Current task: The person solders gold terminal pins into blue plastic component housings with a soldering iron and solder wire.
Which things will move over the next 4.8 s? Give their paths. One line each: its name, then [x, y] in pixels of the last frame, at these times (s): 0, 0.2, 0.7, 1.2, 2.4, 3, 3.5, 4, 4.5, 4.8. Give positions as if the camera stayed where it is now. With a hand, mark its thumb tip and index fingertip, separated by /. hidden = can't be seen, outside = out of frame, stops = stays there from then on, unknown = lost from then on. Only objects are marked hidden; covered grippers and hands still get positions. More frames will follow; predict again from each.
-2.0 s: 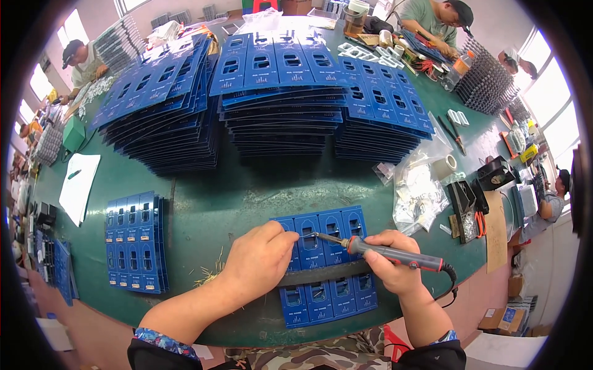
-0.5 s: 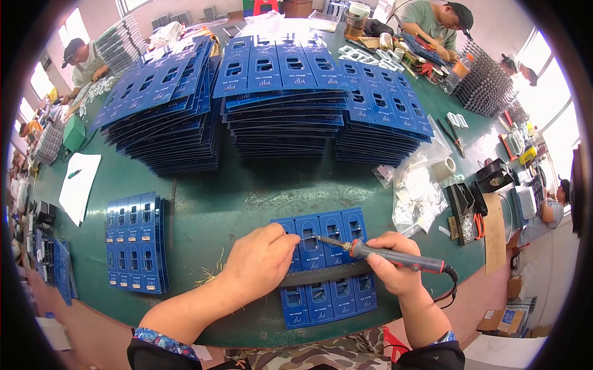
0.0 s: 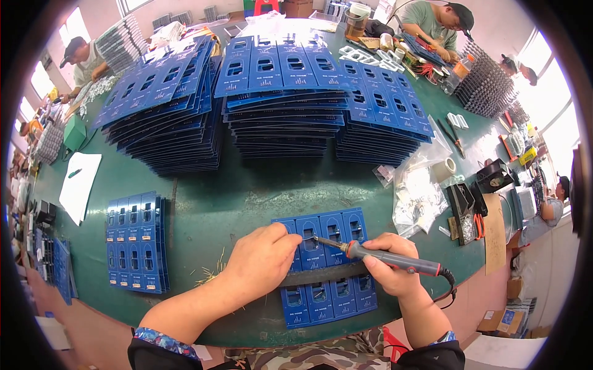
grey and red soldering iron: [382, 256] [384, 256] [388, 261] [387, 261] [387, 262] [395, 258] [362, 289] [367, 256] [362, 255] [362, 256]
thin solder wire: [307, 239] [306, 239] [311, 247] [312, 247] [312, 248] [315, 261] [329, 295] [282, 241] stops
left hand: [293, 249]/[297, 241] [293, 249]/[297, 241] [297, 257]/[301, 248] [296, 259]/[303, 248] [298, 259]/[305, 249] [300, 273]/[306, 264] [317, 309]/[320, 298] [267, 251]/[271, 243] stops
right hand: [364, 260]/[367, 248] [366, 261]/[368, 248] [372, 264]/[373, 252] [371, 264]/[373, 253] [372, 265]/[373, 254] [383, 264]/[383, 248] [336, 295]/[340, 275] [348, 261]/[351, 245] [342, 259]/[345, 246] [342, 260]/[345, 246]

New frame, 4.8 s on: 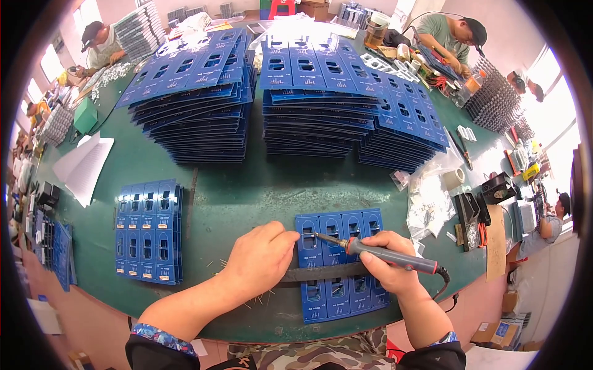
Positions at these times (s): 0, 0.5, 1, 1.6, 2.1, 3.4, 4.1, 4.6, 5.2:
thin solder wire: [305, 235] [306, 237] [306, 237] [305, 237] [307, 237] [310, 246] stops
left hand: [290, 247]/[294, 239] [291, 249]/[294, 241] [292, 249]/[296, 241] [291, 249]/[294, 241] [292, 249]/[296, 241] [295, 255]/[300, 248] [296, 256]/[300, 249] unknown

